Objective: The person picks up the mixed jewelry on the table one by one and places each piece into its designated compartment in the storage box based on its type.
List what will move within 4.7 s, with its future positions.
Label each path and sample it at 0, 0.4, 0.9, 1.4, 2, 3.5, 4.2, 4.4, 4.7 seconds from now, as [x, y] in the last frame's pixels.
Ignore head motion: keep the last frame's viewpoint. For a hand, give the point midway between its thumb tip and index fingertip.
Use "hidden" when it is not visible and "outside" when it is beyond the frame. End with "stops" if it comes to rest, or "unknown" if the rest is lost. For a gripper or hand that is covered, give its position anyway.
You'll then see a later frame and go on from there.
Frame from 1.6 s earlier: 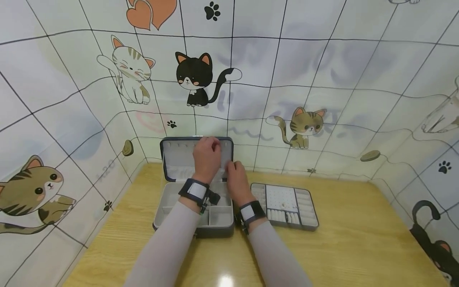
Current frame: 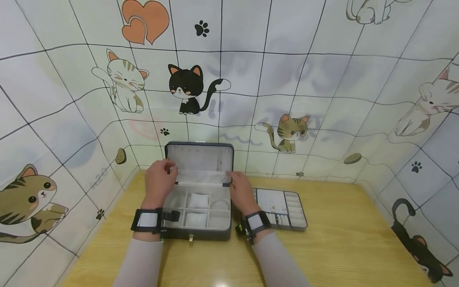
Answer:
gray compartment jewelry tray: [274, 209] [274, 209] [274, 209] [274, 209] [274, 209] [274, 208] [281, 202] [281, 200] [278, 196]
left hand: [176, 165] [169, 159] [171, 158] [212, 167] [261, 204] [256, 203] [257, 199] [256, 197] [252, 192]
right hand: [232, 177] [239, 174] [239, 174] [279, 174] [311, 191] [302, 207] [310, 195] stops

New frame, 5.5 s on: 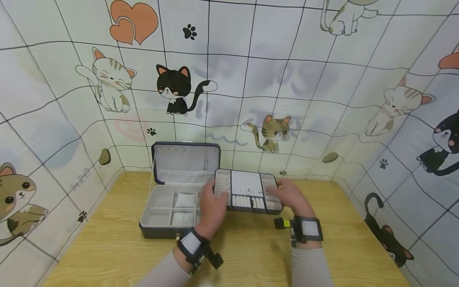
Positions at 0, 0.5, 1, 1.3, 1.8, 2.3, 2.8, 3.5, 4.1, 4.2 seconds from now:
gray compartment jewelry tray: [247, 191] [238, 190] [225, 189] [214, 190] [200, 192] [189, 196] [182, 199] stops
left hand: [223, 186] [212, 186] [197, 184] [186, 187] [172, 187] [161, 191] [153, 193] stops
right hand: [273, 190] [266, 187] [254, 186] [245, 185] [232, 188] [222, 190] [214, 194] [215, 196] stops

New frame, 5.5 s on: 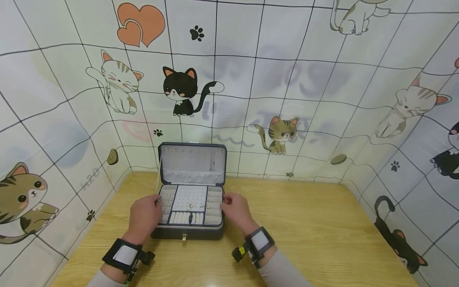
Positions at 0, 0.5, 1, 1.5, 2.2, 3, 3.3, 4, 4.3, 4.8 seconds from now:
left hand: [161, 200] [162, 201] [163, 203] [164, 203] [154, 180] [161, 176] [161, 177] [155, 174] stops
right hand: [225, 200] [225, 201] [225, 202] [225, 202] [233, 183] [228, 180] stops

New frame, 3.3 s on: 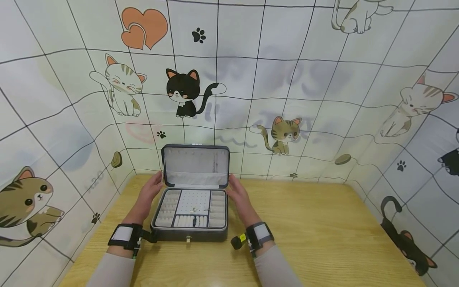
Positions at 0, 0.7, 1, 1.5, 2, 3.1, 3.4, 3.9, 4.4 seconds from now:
navy jewelry box with hinged lid: [193, 193] [193, 195] [193, 197] [191, 200] [190, 205] [189, 209] stops
left hand: [164, 178] [158, 176] [158, 176] [157, 177] [157, 180] [157, 194] [156, 199] [156, 207] [158, 210]
right hand: [231, 181] [233, 182] [233, 182] [232, 182] [232, 183] [231, 193] [230, 198] [231, 204] [231, 205]

